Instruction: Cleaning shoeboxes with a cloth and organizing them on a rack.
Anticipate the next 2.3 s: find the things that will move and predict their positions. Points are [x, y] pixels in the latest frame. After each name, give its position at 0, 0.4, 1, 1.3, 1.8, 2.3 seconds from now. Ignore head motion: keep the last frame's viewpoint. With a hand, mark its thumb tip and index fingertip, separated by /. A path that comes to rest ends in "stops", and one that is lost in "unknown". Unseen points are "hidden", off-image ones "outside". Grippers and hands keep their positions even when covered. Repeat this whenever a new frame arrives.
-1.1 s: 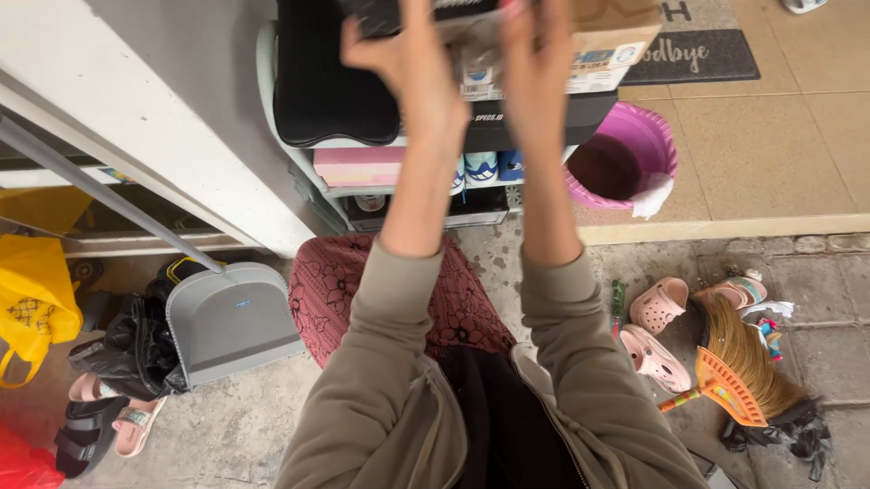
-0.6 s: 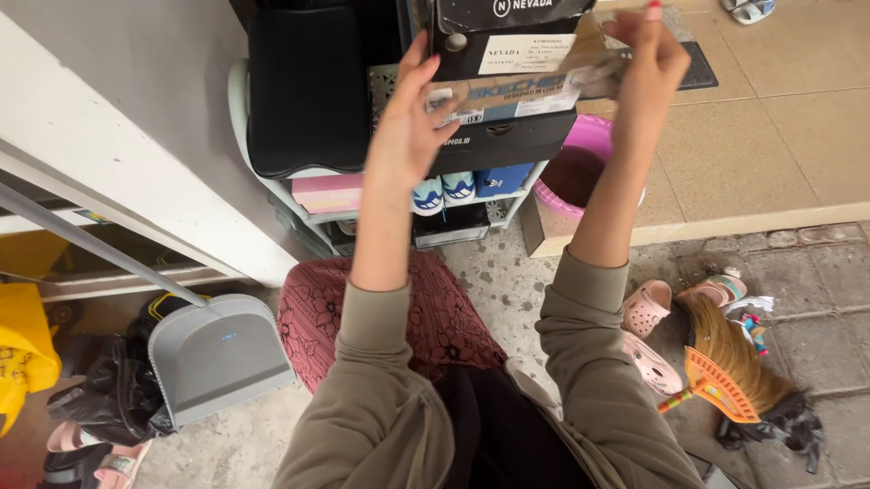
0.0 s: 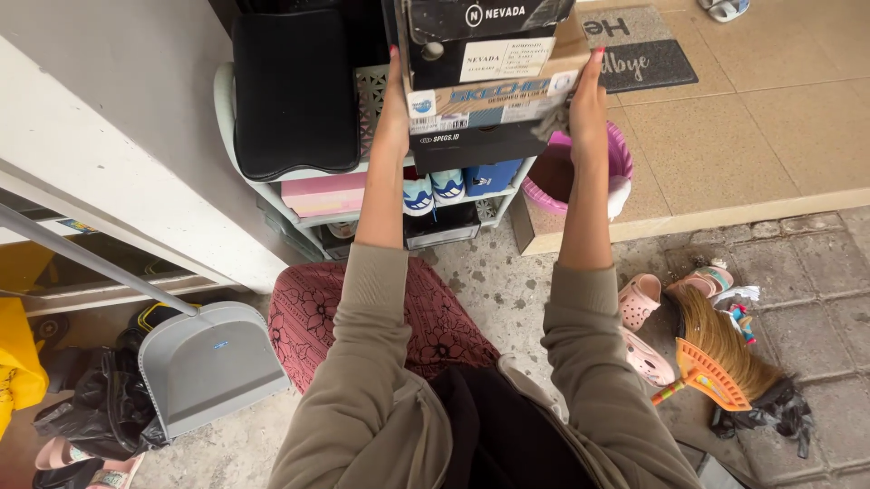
black Nevada shoebox: [483, 34] [468, 64] [373, 117] [230, 153] [229, 149] [243, 104]
brown Skechers shoebox: [496, 98] [481, 142] [428, 201] [365, 185] [364, 183] [354, 135]
black Specs shoebox: [483, 144] [483, 144] [483, 144] [483, 144] [442, 131] [458, 124]
gray cloth: [552, 122] [546, 164] [488, 214] [510, 201] [493, 147] [505, 158]
left hand: [393, 50]/[407, 54] [367, 78]/[399, 95] [289, 167]/[320, 158] [230, 235]/[246, 224] [191, 225]/[219, 206] [194, 157]/[224, 136]
right hand: [600, 55]/[562, 84] [585, 113]/[547, 116] [519, 168]/[502, 147] [541, 156]/[545, 162] [507, 91]/[515, 116] [528, 112]/[515, 125]

